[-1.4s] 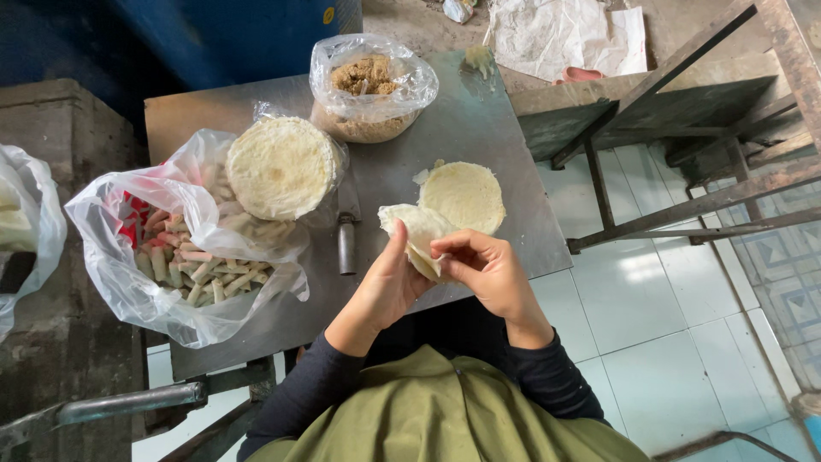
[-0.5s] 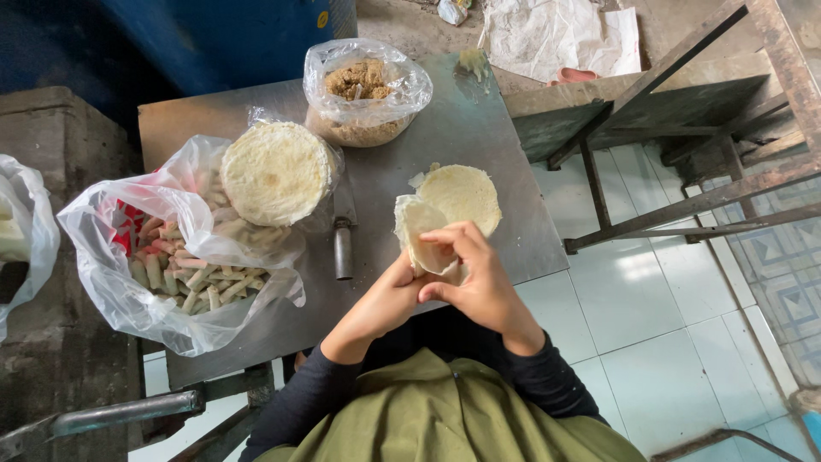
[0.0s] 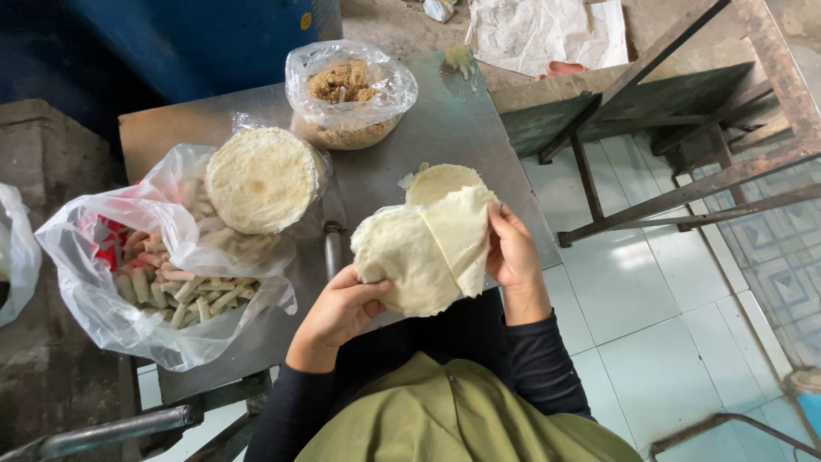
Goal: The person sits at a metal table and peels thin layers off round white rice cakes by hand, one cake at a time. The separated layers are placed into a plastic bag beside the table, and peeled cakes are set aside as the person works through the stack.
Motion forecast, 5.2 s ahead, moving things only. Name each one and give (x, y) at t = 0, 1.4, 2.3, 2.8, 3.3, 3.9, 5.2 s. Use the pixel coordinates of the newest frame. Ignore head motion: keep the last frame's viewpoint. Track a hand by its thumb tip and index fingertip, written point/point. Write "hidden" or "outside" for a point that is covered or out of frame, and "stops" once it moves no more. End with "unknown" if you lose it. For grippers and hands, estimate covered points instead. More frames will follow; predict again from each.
thin stack of round rice sheets: (403, 261) (356, 254) (406, 245) (415, 212) (423, 223) (365, 221) (388, 230)
round white rice sheet: (462, 235) (444, 205) (448, 196) (448, 196) (448, 196) (448, 196) hidden
round white rice sheet: hidden hidden hidden hidden (460, 202) (520, 195) (443, 189)
left hand: (383, 281)/(393, 263) (343, 285)/(348, 263) (369, 244)/(422, 238) (438, 245)/(431, 214) (406, 239)/(417, 227) (331, 235)/(343, 224) (371, 245)/(387, 231)
right hand: (494, 202)/(480, 198) (449, 167)/(463, 155) (426, 283)/(419, 268) (440, 237)/(435, 230) (476, 164)/(441, 177) (570, 174)/(556, 169) (422, 250)/(429, 215)

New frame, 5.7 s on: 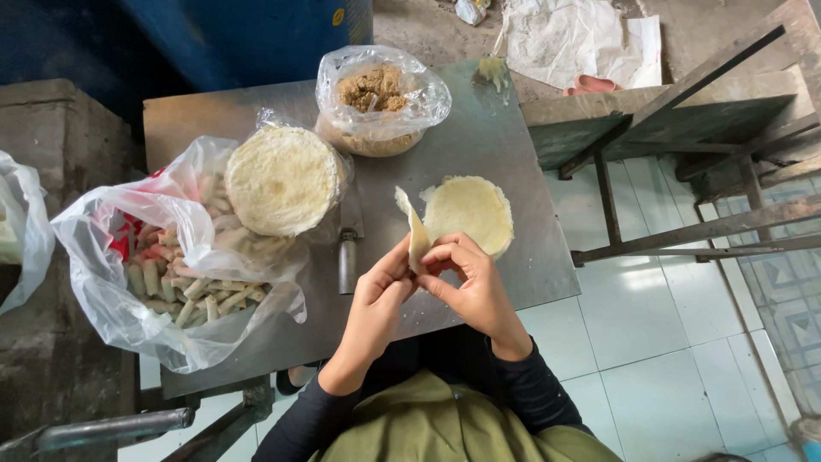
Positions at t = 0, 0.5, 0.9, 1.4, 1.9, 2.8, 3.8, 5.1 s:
thin stack of round rice sheets: (414, 231) (420, 246) (412, 253) (418, 250) (395, 279) (337, 268) (356, 271) (428, 264)
round white rice sheet: hidden hidden hidden hidden (465, 262) (456, 215) (459, 218) (468, 212)
left hand: (407, 282)/(416, 233) (415, 270)/(417, 246) (409, 269)/(411, 243) (404, 272)/(412, 249) (357, 279)/(379, 250) (315, 272)/(327, 233) (338, 271)/(347, 233) (423, 272)/(424, 256)
right hand: (423, 281)/(424, 266) (438, 268)/(435, 270) (429, 270)/(428, 253) (452, 244)/(440, 243) (505, 221)/(487, 215) (480, 182)/(485, 180) (484, 197)/(486, 193) (439, 272)/(443, 265)

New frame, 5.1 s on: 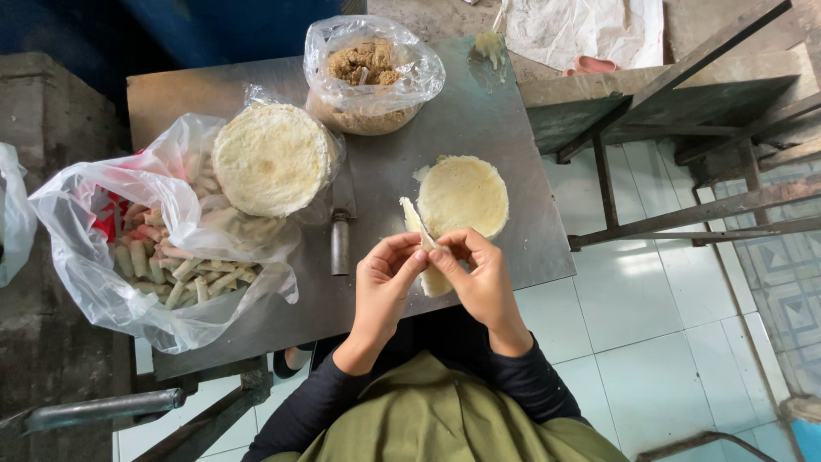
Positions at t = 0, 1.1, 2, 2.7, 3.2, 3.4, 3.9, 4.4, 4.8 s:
thin stack of round rice sheets: (423, 246) (408, 255) (344, 240) (350, 240) (354, 242) (352, 243) (366, 246) (379, 251) (413, 227)
round white rice sheet: hidden (439, 235) (449, 198) (459, 199) stops
left hand: (418, 254)/(420, 238) (388, 254)/(411, 244) (312, 240)/(333, 222) (319, 239)/(340, 223) (325, 242)/(346, 225) (323, 243)/(345, 226) (341, 244)/(362, 227) (330, 246)/(372, 228) (398, 233)/(403, 211)
right hand: (435, 254)/(438, 247) (461, 210)/(461, 218) (470, 160)/(474, 166) (482, 178)/(502, 164) (461, 235)/(465, 228) (466, 228)/(467, 226) (472, 224)/(476, 210) (477, 172)/(479, 167) (414, 250)/(425, 225)

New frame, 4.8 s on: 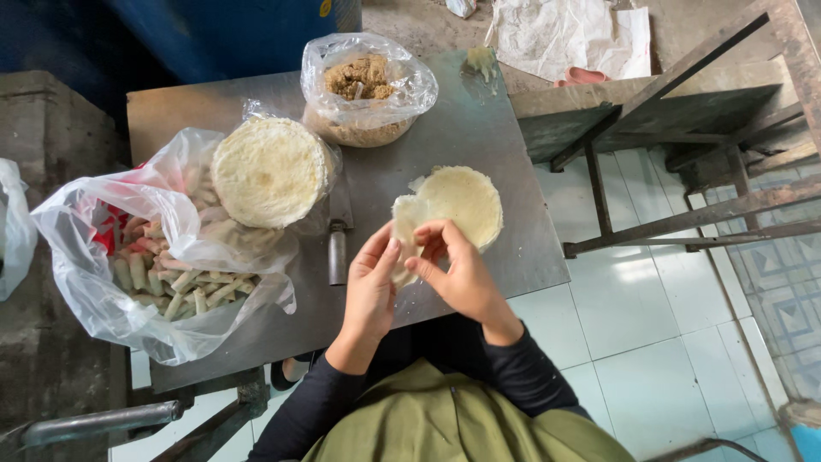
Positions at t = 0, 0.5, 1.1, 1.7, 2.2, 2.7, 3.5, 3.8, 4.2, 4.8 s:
thin stack of round rice sheets: (409, 236) (409, 246) (410, 245) (413, 258) (418, 240) (415, 253) (417, 256) (414, 249) (414, 254) (419, 265)
left hand: (394, 243)/(399, 221) (408, 258)/(409, 237) (405, 253)/(406, 240) (390, 252)/(394, 246) (401, 249)/(405, 245) (426, 262)/(415, 242) (392, 250)/(393, 244) (423, 257)/(409, 238) (409, 244)/(404, 242) (412, 247)/(412, 240)
right hand: (411, 259)/(421, 234) (422, 256)/(423, 246) (428, 251)/(421, 249) (443, 243)/(439, 239) (442, 249)/(439, 235) (441, 249)/(433, 241) (445, 235)/(444, 232) (444, 243)/(436, 230) (431, 245)/(431, 245) (424, 246)/(425, 236)

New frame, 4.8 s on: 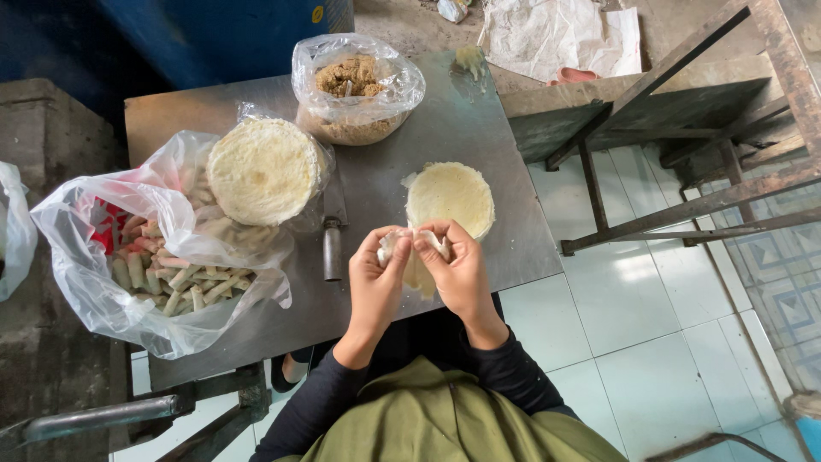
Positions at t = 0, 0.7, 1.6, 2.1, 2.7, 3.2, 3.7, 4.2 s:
thin stack of round rice sheets: (414, 261) (413, 264) (422, 278) (424, 259) (393, 274) (301, 257) (306, 257) (362, 236)
round white rice sheet: hidden hidden hidden hidden (433, 268) (512, 206) (447, 205) (445, 206)
left hand: (407, 244)/(407, 236) (419, 257)/(390, 217) (419, 271)/(409, 260) (426, 261)/(415, 246) (390, 246)/(401, 250) (296, 227)/(306, 223) (305, 234)/(313, 227) (366, 236)/(371, 228)
right hand: (418, 241)/(419, 232) (411, 258)/(419, 219) (424, 262)/(428, 239) (424, 262)/(439, 245) (439, 236)/(443, 228) (517, 173)/(513, 175) (466, 176)/(471, 174) (455, 179)/(481, 149)

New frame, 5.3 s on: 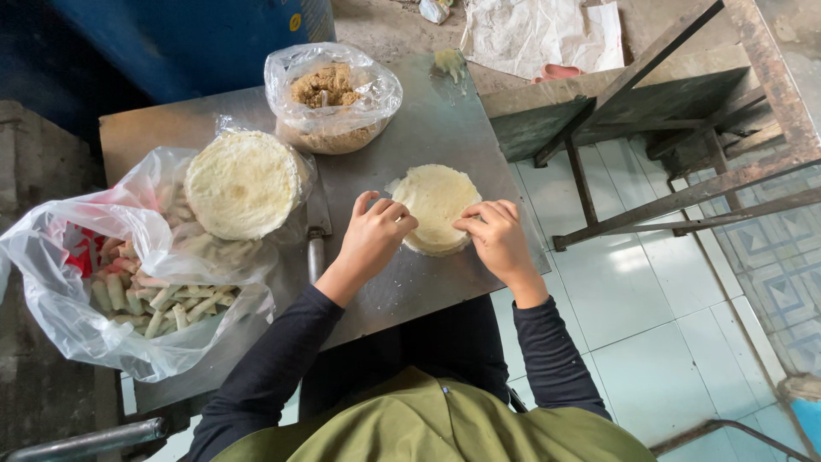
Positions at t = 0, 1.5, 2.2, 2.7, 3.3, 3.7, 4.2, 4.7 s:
thick stack of round rice sheets: (241, 184) (341, 223) (482, 174) (391, 211) (400, 212) (395, 205) (396, 225) (398, 217)
small stack of round rice sheets: hidden hidden (183, 132) (247, 183) stops
left hand: (398, 229)/(410, 226) (366, 251)/(348, 228) (227, 174)/(215, 167) (367, 248)/(393, 214) (380, 255)/(391, 228) (418, 274)/(416, 256) (379, 250)/(380, 235) (394, 254)/(396, 235)
right hand: (470, 228)/(456, 226) (377, 236)/(366, 221) (529, 185)/(516, 158) (404, 258)/(404, 233) (398, 258)/(408, 222) (432, 258)/(433, 208) (421, 251)/(433, 217) (407, 269)/(410, 253)

